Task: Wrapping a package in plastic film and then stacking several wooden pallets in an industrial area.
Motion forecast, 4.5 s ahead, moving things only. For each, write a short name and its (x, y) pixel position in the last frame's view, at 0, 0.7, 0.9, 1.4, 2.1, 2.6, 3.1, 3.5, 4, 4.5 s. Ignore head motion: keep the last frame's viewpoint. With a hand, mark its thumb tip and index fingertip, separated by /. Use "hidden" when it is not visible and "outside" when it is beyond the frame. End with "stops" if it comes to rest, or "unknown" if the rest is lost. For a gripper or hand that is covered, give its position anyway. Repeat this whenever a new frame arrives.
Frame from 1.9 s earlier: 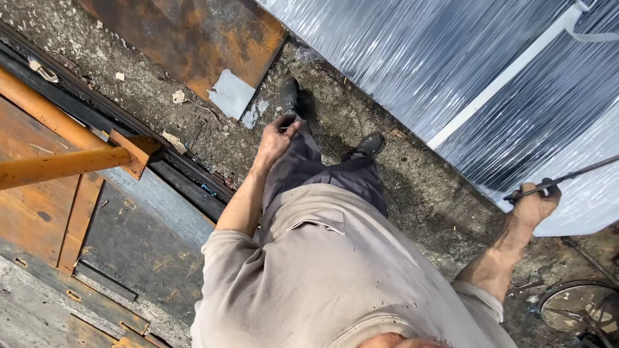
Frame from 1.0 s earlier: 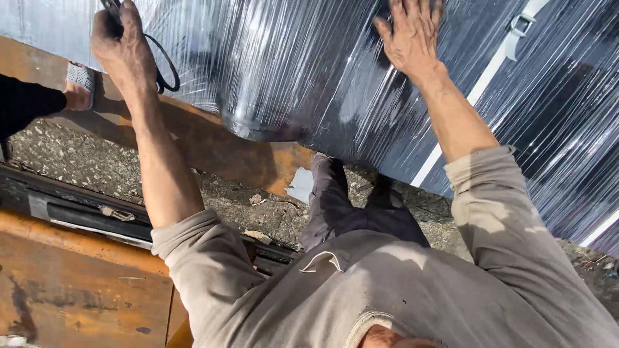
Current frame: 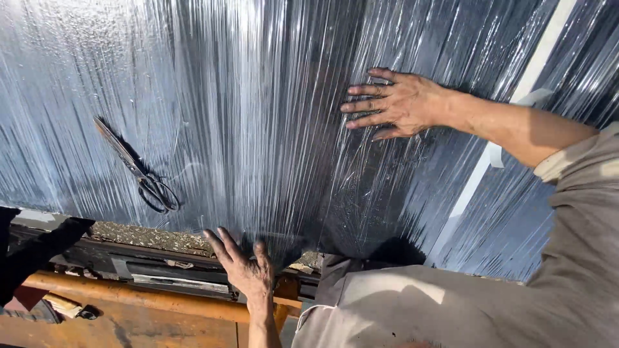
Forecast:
left hand: (258, 240)/(218, 227) (255, 209)/(219, 201) (252, 244)/(218, 234) (262, 237)/(227, 225) (272, 252)/(237, 233) (308, 246)/(277, 232) outside/(531, 336) outside outside outside
right hand: (380, 126)/(350, 108) outside outside (277, 108)/(250, 98) (386, 243)/(385, 220) (446, 347)/(458, 329) outside outside outside outside

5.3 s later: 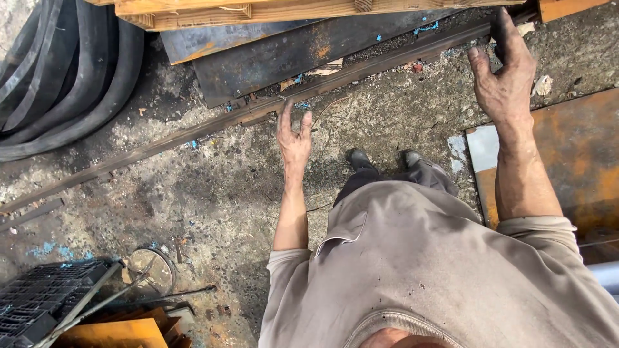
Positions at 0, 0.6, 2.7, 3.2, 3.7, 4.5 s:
pale wooden pallet with white stains: hidden outside hidden hidden (193, 117) (258, 178)
left hand: (310, 114)/(291, 98) outside (315, 125)/(301, 120) (304, 260)/(322, 265) (98, 178)/(115, 152) (134, 221)/(137, 200)
right hand: (472, 51)/(498, 15) (485, 70)/(511, 39) unknown

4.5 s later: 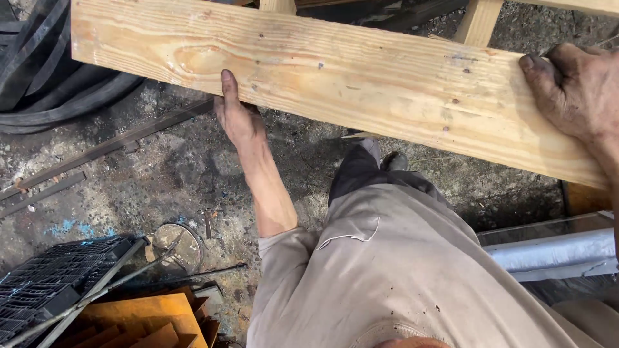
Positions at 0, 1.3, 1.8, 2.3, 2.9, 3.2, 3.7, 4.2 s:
pale wooden pallet with white stains: (358, 63) (390, 23) outside outside outside outside outside outside
left hand: (228, 77)/(222, 66) (229, 16)/(191, 28) unknown
right hand: (534, 70)/(554, 81) (477, 109)/(495, 104) (477, 117)/(498, 113) (476, 112)/(496, 108) (473, 112)/(493, 110) (494, 115)/(519, 117) (531, 157)/(505, 156) (522, 157)/(493, 153)

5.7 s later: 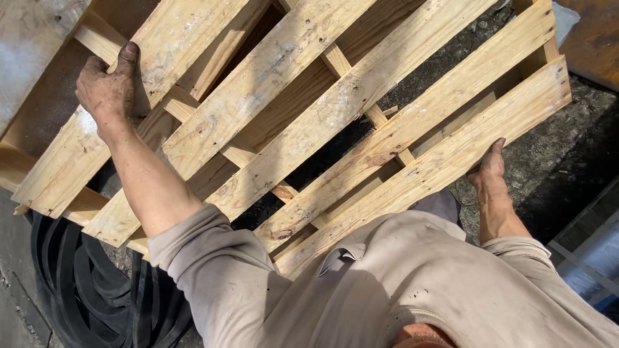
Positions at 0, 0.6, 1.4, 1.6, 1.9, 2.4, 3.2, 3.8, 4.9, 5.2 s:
pale wooden pallet with white stains: (280, 111) (305, 126) (315, 168) (384, 199) (482, 252) (575, 291) (566, 317) (456, 257) (512, 250) (538, 264)
left hand: (136, 41)/(109, 66) (138, 132)/(96, 137) (249, 291)/(258, 269) (261, 285)/(275, 264) (297, 291)/(299, 279) (330, 307)/(329, 294) (322, 320)/(329, 305) (304, 286)/(308, 274) (333, 233)/(330, 228) (341, 236)/(337, 226)
right hand: (503, 137)/(487, 141) (510, 127)/(487, 122) (589, 199)/(566, 184) outside outside outside outside outside outside outside

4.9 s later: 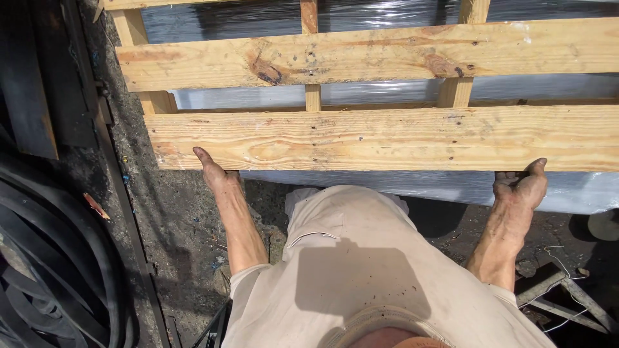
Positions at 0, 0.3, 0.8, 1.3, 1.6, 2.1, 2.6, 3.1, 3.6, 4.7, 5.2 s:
pale wooden pallet with white stains: (368, 63) (387, 60) (387, 68) (377, 63) (376, 66) (373, 112) (351, 181) (314, 218) (314, 218) hidden hidden
left hand: (195, 150)/(209, 149) (195, 148)/(206, 142) (193, 152)/(206, 150) (195, 152)/(204, 148) (202, 154)/(207, 151) (209, 155)/(211, 150) (228, 165)/(229, 155) (218, 270)/(223, 267) (178, 257)/(184, 252) outside outside
right hand: (550, 165)/(533, 153) (549, 160)/(528, 148) (541, 171)/(523, 161) (554, 165)/(535, 154) (558, 170)/(540, 159) (564, 162)/(543, 150) (484, 187)/(473, 179) (261, 250)/(263, 247) (196, 195)/(202, 192) outside unknown

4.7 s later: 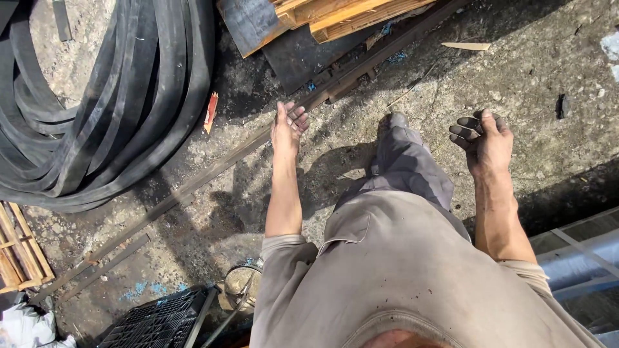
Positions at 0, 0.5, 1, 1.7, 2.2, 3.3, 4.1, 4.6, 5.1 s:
wooden pallet with wide orange-grained boards: (305, 8) outside outside (357, 145) (360, 192) (352, 167) (419, 211) (445, 193) (464, 214)
left hand: (278, 105)/(292, 105) outside outside (234, 213)/(238, 201) (247, 276)/(260, 267) (255, 256)/(269, 251) (288, 259)/(299, 251) (289, 255)/(305, 257) (319, 267)/(328, 256)

